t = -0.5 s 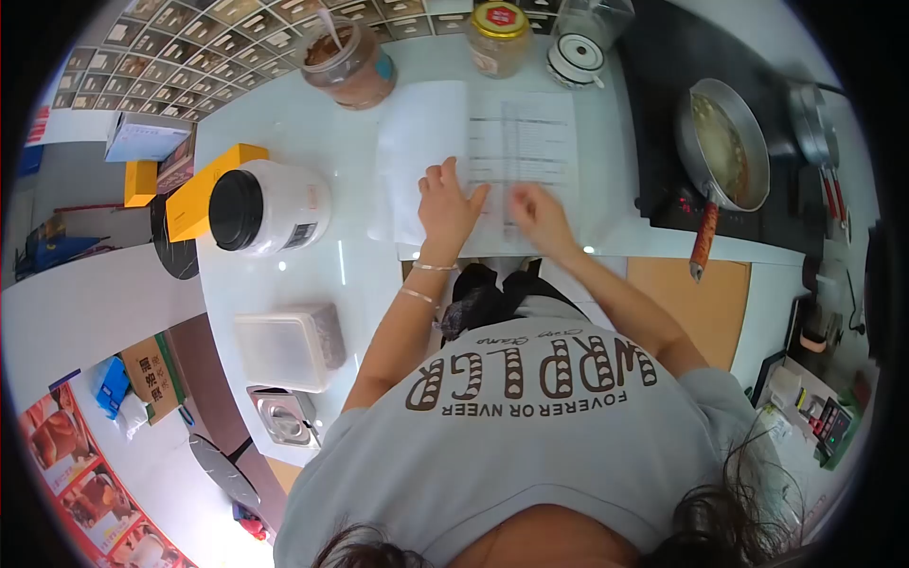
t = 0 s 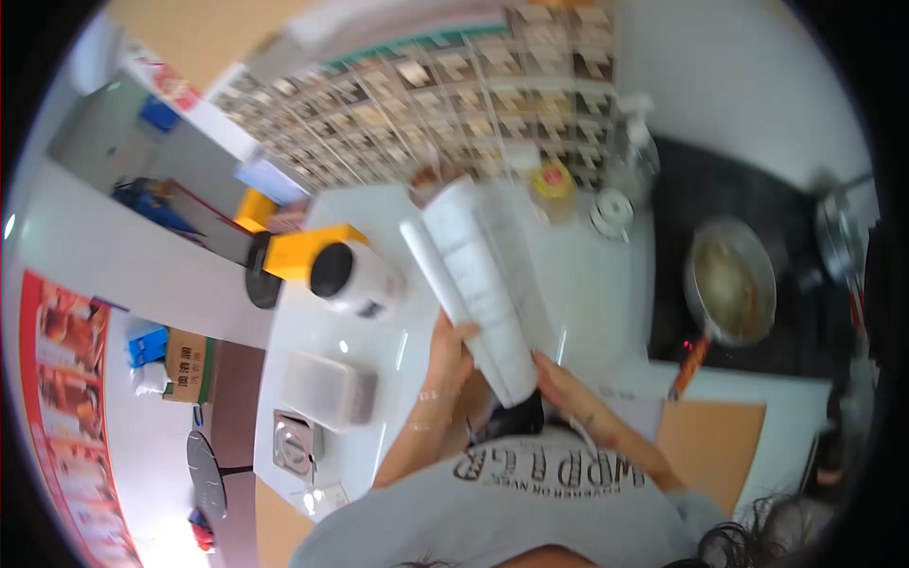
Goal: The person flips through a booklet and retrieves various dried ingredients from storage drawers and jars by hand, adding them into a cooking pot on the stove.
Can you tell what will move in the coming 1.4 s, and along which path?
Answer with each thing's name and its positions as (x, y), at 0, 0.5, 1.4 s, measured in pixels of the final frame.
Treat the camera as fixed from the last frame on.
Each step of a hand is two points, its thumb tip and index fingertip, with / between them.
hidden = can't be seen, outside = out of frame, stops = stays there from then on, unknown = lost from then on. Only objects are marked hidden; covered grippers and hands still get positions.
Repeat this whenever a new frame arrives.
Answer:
white printed paper booklet: (476, 291) (399, 122) hidden
left hand: (474, 324)/(460, 288) (357, 165)/(364, 141) (393, 29)/(414, 44)
right hand: (530, 353)/(511, 357) (479, 194)/(492, 166) (631, 261)/(638, 250)

